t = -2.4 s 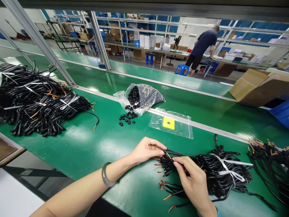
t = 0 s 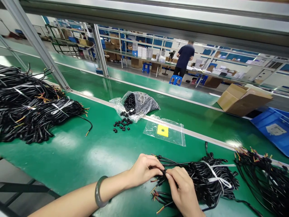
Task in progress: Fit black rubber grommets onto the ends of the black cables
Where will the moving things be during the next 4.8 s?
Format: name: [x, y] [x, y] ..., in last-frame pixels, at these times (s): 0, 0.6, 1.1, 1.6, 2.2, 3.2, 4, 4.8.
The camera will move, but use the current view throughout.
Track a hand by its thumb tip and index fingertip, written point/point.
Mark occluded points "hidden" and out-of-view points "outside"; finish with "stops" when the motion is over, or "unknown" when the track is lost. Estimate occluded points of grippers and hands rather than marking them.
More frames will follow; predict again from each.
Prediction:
black rubber grommet: hidden hidden hidden hidden hidden [146, 134] hidden [159, 156]
left hand: [165, 174]/[166, 172] [165, 171]/[165, 168] [164, 173]/[166, 171] [166, 177]/[167, 173] [127, 130]/[130, 128] [146, 136]/[148, 134] [159, 132]/[157, 136] [161, 156]/[162, 155]
right hand: [169, 174]/[166, 177] [170, 173]/[166, 170] [170, 173]/[167, 176] [169, 174]/[166, 177] [171, 171]/[169, 169] [171, 186]/[168, 184] [170, 178]/[166, 176] [172, 173]/[168, 170]

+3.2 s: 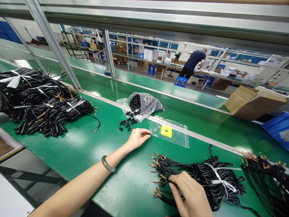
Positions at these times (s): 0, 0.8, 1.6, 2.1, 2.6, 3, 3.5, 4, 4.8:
black rubber grommet: [150, 134] hidden [162, 155] [163, 160] [166, 168] [167, 169] stops
left hand: [150, 136]/[152, 134] [162, 132]/[160, 136] [164, 155]/[165, 155] [164, 163]/[166, 159] [164, 168]/[165, 167] [165, 170]/[167, 168] [167, 171]/[167, 169] stops
right hand: [173, 184]/[170, 182] [172, 176]/[169, 175] [174, 172]/[171, 169] [173, 172]/[170, 169] [172, 174]/[169, 175] [173, 174]/[171, 176] [174, 173]/[171, 176] [173, 173]/[169, 174] [174, 173]/[171, 176]

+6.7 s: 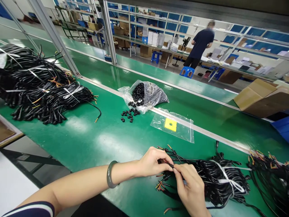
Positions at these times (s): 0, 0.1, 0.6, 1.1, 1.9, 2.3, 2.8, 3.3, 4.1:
left hand: [175, 170]/[174, 166] [175, 169]/[174, 165] [163, 142]/[167, 132] [130, 122]/[132, 120] [166, 125]/[166, 127] [166, 125]/[167, 127] [176, 153]/[172, 152] [173, 157]/[169, 157] [169, 157]/[168, 156]
right hand: [176, 169]/[173, 169] [176, 169]/[173, 168] [176, 182]/[176, 188] [176, 177]/[174, 168] [181, 169]/[176, 164] [182, 169]/[177, 163] [185, 168]/[181, 167] [184, 169]/[183, 170] [183, 169]/[182, 171]

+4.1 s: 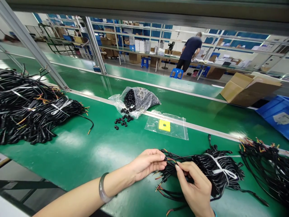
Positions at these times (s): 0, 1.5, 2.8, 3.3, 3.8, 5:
black rubber grommet: [166, 159] [165, 159] [170, 165] [170, 167] [172, 164] [171, 168]
left hand: [165, 157]/[164, 157] [165, 157]/[164, 157] [169, 167]/[165, 169] [170, 170]/[168, 172] [171, 168]/[171, 161] [169, 168]/[170, 171]
right hand: [179, 167]/[178, 169] [177, 169]/[174, 167] [176, 168]/[174, 167] [174, 168]/[171, 169] [176, 168]/[174, 166] [176, 169]/[173, 171]

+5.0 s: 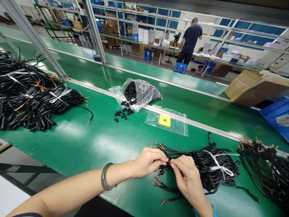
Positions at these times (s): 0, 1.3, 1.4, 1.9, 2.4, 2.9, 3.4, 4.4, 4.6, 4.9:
tied bundle of black cables: [208, 167] [208, 167] [208, 167] [208, 167] [208, 167] [208, 167] [208, 167] [204, 165] [207, 166] [215, 171]
left hand: [166, 162]/[168, 165] [165, 162]/[167, 167] [165, 162]/[167, 167] [170, 162]/[168, 156] [169, 162]/[171, 162] [170, 164]/[170, 160] [172, 166]/[172, 163] [155, 131]/[156, 129] [156, 132]/[157, 131] [156, 132]/[157, 132]
right hand: [173, 163]/[170, 165] [171, 164]/[168, 166] [171, 164]/[168, 167] [175, 161]/[172, 160] [172, 162]/[169, 163] [173, 163]/[171, 161] [173, 163]/[170, 165] [181, 156]/[175, 146] [183, 152]/[181, 150] [188, 149]/[189, 150]

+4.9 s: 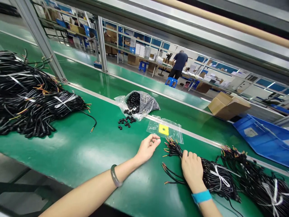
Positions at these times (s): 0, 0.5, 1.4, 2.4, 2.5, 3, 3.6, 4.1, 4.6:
black rubber grommet: hidden hidden hidden [165, 152] [165, 152] [167, 154] [170, 162] [170, 165] [170, 166]
left hand: [160, 140]/[159, 140] [154, 141]/[154, 138] [158, 129]/[160, 130] [167, 150]/[166, 149] [167, 150]/[165, 150] [169, 157]/[166, 152] [170, 164]/[168, 163] [171, 167]/[170, 168] [172, 169]/[171, 167]
right hand: [184, 156]/[185, 156] [173, 170]/[174, 174] [175, 163]/[173, 164] [177, 163]/[173, 162] [178, 164]/[174, 163] [179, 162]/[174, 162] [176, 165]/[172, 166] [174, 166]/[170, 173] [174, 166]/[169, 169]

